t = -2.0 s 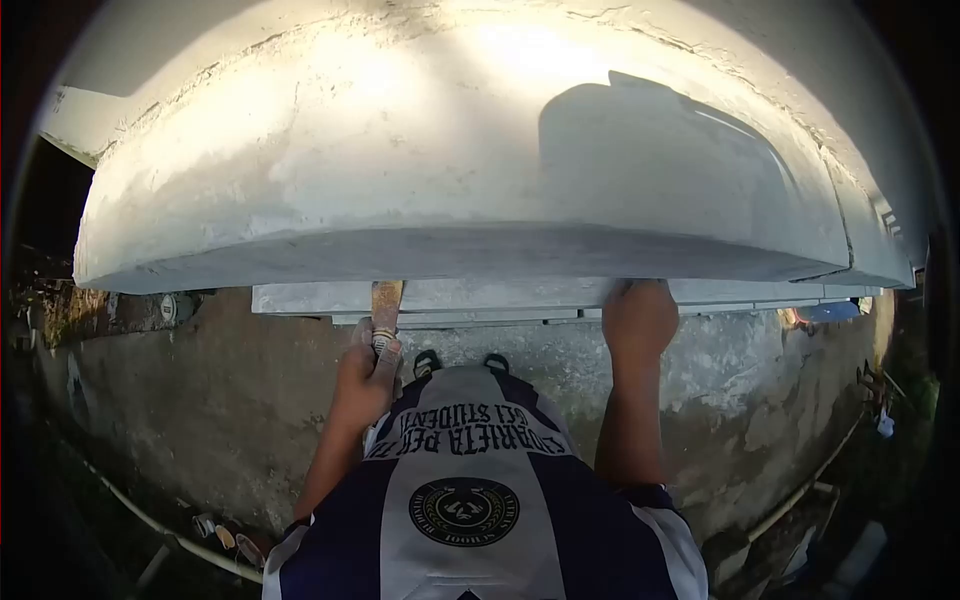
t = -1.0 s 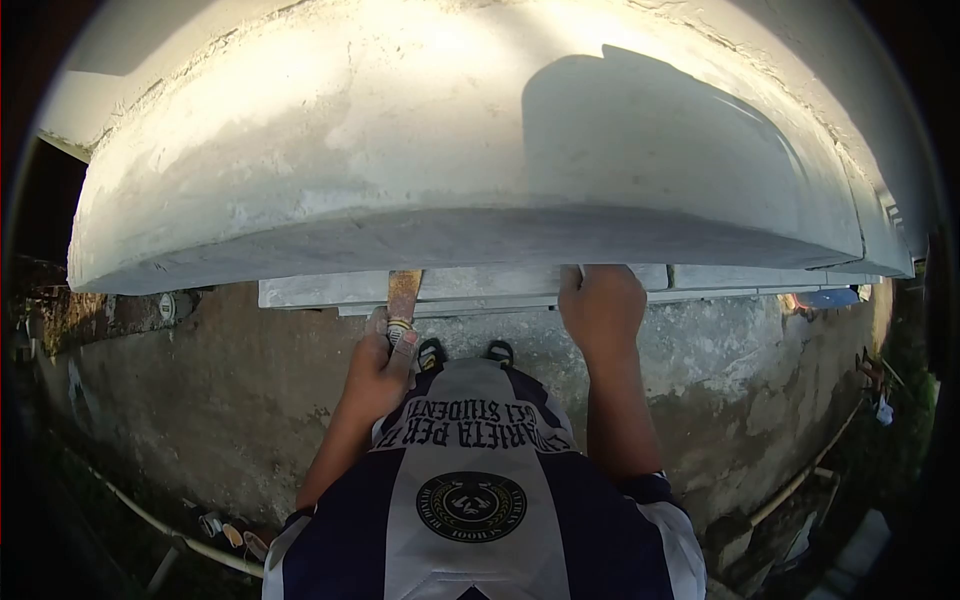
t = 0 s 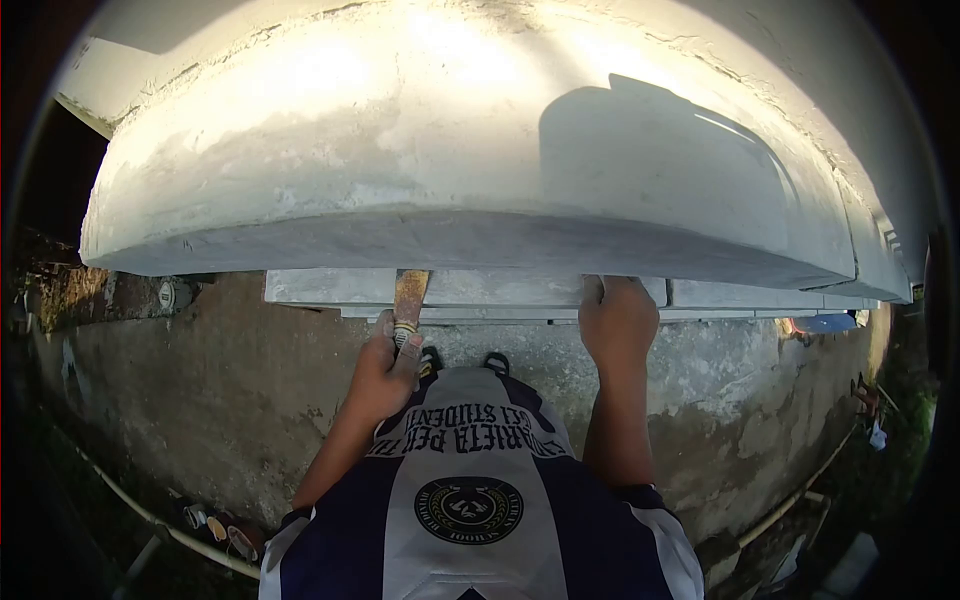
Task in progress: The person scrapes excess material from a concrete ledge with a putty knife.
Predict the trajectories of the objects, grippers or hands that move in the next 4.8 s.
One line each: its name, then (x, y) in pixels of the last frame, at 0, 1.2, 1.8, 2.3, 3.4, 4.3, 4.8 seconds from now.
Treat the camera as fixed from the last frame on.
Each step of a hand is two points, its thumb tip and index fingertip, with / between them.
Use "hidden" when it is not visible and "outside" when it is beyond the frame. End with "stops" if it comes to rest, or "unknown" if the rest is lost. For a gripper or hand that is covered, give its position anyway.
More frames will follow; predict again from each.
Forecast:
rusty putty knife: (406, 313) (403, 316) (382, 315) (315, 323) (320, 318) stops
folded white sandpaper: (603, 283) (665, 292) (628, 284) (513, 257) (381, 270) (602, 286) (425, 289)
left hand: (415, 335)/(407, 326) (413, 334)/(404, 329) (399, 335)/(391, 332) (327, 346)/(325, 340) (327, 335)/(328, 324) stops
right hand: (587, 279)/(594, 272) (656, 287)/(667, 287) (624, 292)/(634, 280) (501, 264)/(515, 258) (379, 291)/(382, 269) (586, 278)/(598, 279) (433, 314)/(432, 292)

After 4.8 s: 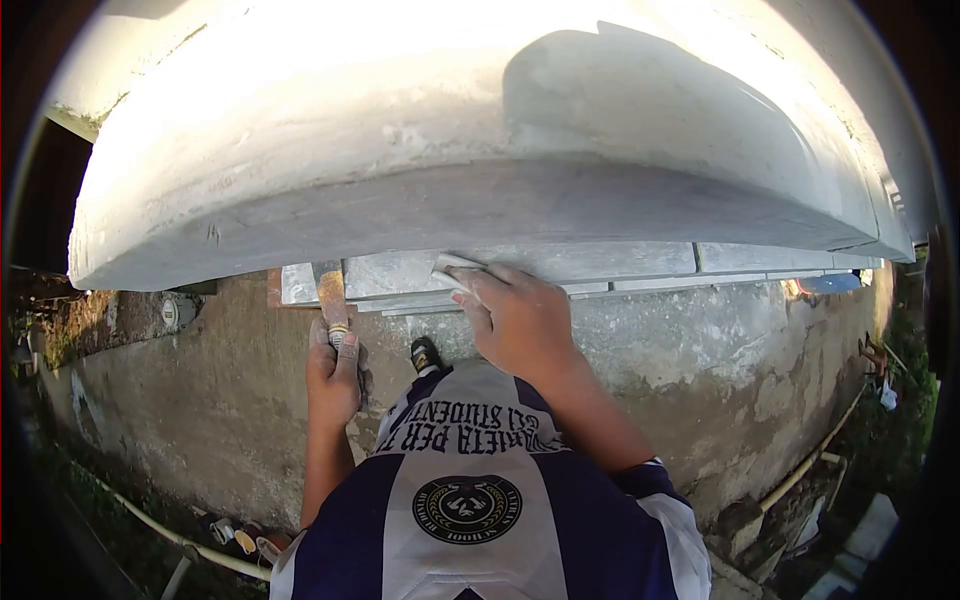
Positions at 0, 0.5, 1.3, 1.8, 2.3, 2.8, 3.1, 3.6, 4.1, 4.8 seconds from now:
rusty putty knife: (334, 312) (334, 312) (346, 314) (395, 288) (394, 261) (394, 229) (422, 208) (422, 213) (440, 215) (436, 210)
folded white sandpaper: (456, 273) (521, 250) (558, 253) (610, 248) (589, 241) (592, 232) stops
left hand: (347, 331)/(346, 323) (352, 332)/(347, 324) (359, 335)/(352, 322) (389, 316)/(376, 288) (368, 266)/(409, 211) (363, 228)/(442, 185) (371, 241)/(435, 177) (391, 246)/(436, 189) (411, 241)/(452, 182) (407, 238)/(455, 181)
right hand: (467, 299)/(464, 276) (524, 258)/(529, 239) (558, 280)/(559, 251) (602, 269)/(610, 242) (584, 249)/(590, 235) (588, 250)/(595, 239) stops

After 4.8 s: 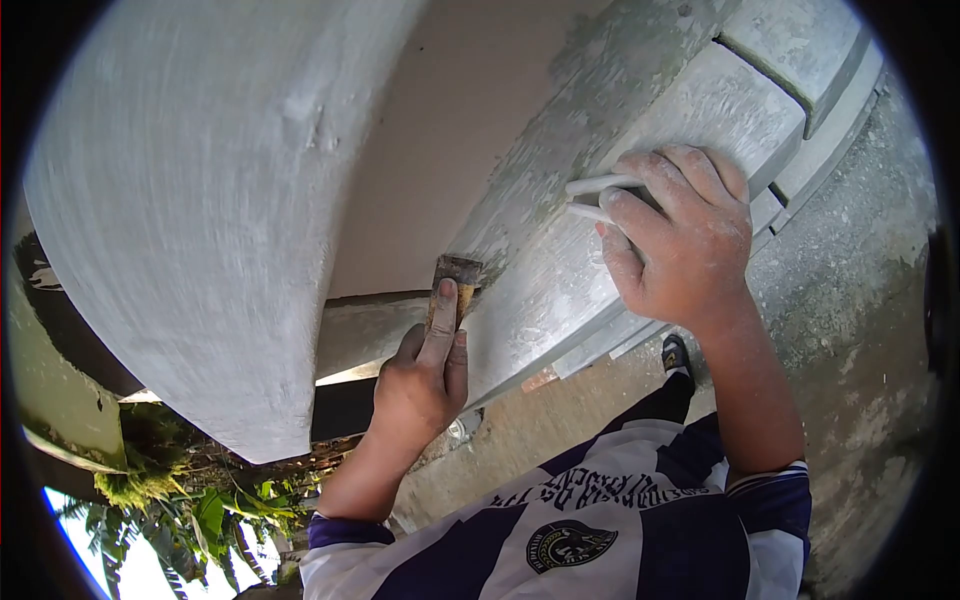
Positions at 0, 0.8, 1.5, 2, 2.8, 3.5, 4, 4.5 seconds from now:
rusty putty knife: (453, 307) (457, 299) (453, 301) (471, 294) (469, 282) (490, 264) (467, 278) (459, 299)
left hand: (453, 342)/(439, 279) (456, 334)/(445, 269) (460, 332)/(444, 268) (472, 325)/(460, 259) (477, 314)/(462, 246) (496, 302)/(481, 223) (477, 308)/(461, 240) (450, 323)/(438, 260)

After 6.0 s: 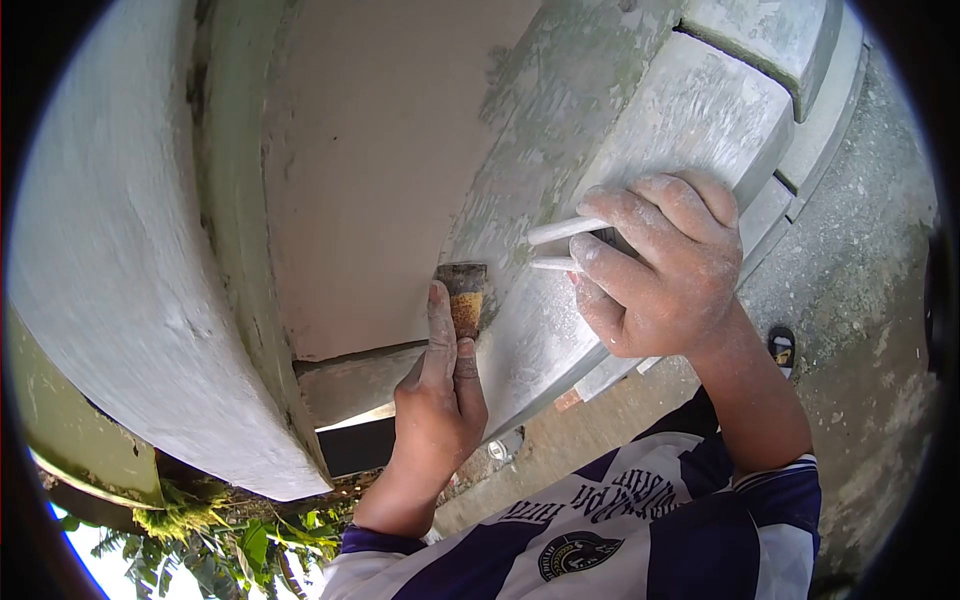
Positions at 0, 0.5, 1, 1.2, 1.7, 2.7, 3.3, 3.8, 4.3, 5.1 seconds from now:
rusty putty knife: (463, 321) (471, 299) (483, 280) (491, 270) (507, 238) (509, 245) (562, 119) (543, 149) (564, 122) (555, 120)
folded white sandpaper: (570, 244) (570, 247) (571, 246) (571, 248) (572, 248) (575, 250) (591, 246) (578, 249) (591, 247) (589, 246)
left hand: (463, 354)/(427, 289) (467, 334)/(430, 264) (479, 320)/(444, 236) (477, 293)/(452, 210) (501, 285)/(468, 189) (501, 275)/(479, 188) (541, 169)/(523, 57) (526, 200)/(506, 74) (552, 166)/(523, 50) (547, 169)/(511, 49)

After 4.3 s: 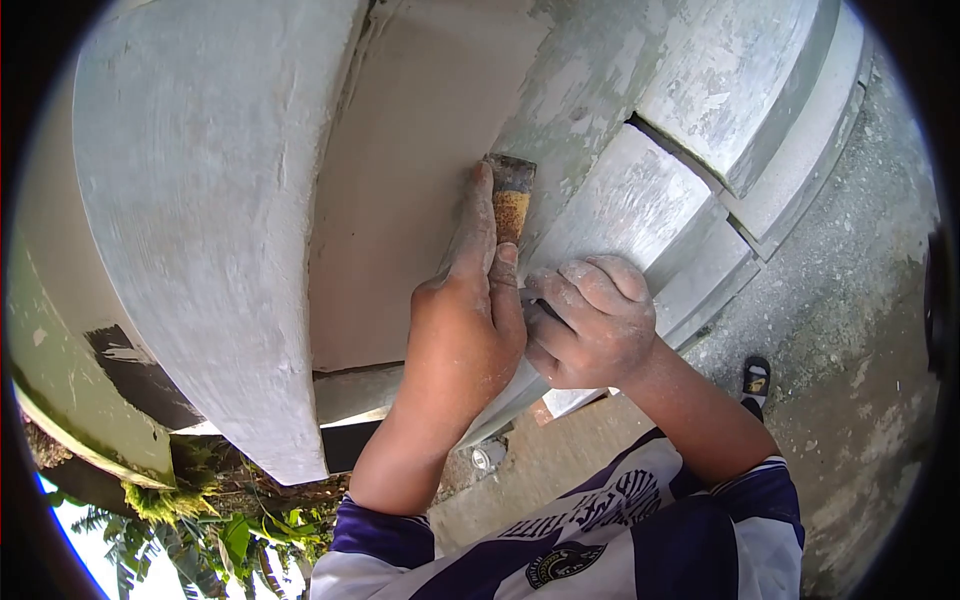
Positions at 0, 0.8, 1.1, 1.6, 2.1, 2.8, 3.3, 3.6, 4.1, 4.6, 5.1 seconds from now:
rusty putty knife: (509, 225) (501, 225) (513, 218) (505, 225) (519, 216) (498, 254) (463, 367) (447, 387) (425, 418) (433, 425) (493, 449)
folded white sandpaper: (534, 304) (533, 303) (542, 307) (535, 303) (533, 304) (531, 305) (518, 304) (501, 329) (446, 456) (443, 462) (385, 460)
left hand: (499, 254)/(483, 170) (495, 257)/(473, 171) (500, 255)/(480, 162) (494, 256)/(472, 165) (515, 246)/(489, 161) (487, 285)/(459, 206) (467, 386)/(436, 332) (471, 416)/(462, 373) (443, 483)/(451, 401) (421, 477)/(447, 417) (387, 467)/(403, 432)
right hand: (537, 331)/(542, 313) (535, 331)/(542, 317) (534, 327)/(544, 314) (540, 328)/(545, 313) (536, 329)/(541, 311) (535, 329)/(540, 310) (531, 322)/(536, 307) (513, 354)/(511, 334) (461, 472)/(436, 458) (457, 456)/(442, 435) (478, 463)/(498, 422)

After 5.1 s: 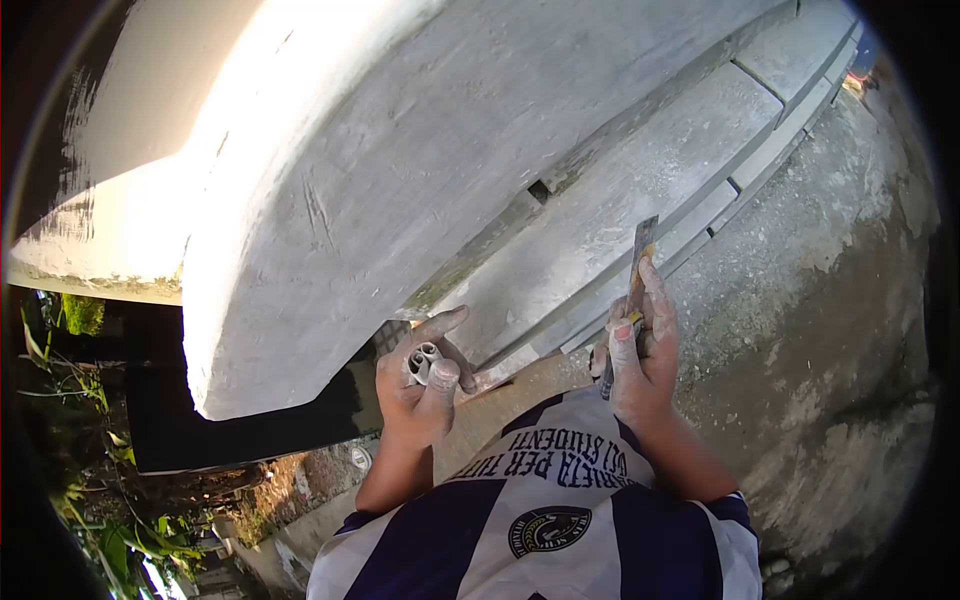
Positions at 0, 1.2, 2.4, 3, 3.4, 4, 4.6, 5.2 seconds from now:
rusty putty knife: (634, 300) (614, 300) (579, 176) (579, 172) (585, 171) (615, 151) (586, 170) (557, 198)
left hand: (450, 364)/(454, 312) (280, 306)/(273, 267) unknown
right hand: (616, 324)/(632, 266) (602, 299)/(617, 232) (563, 182)/(568, 163) (565, 176)/(562, 170) (567, 179)/(567, 171) (600, 149)/(597, 136) (573, 170)/(570, 164) (542, 203)/(549, 178)

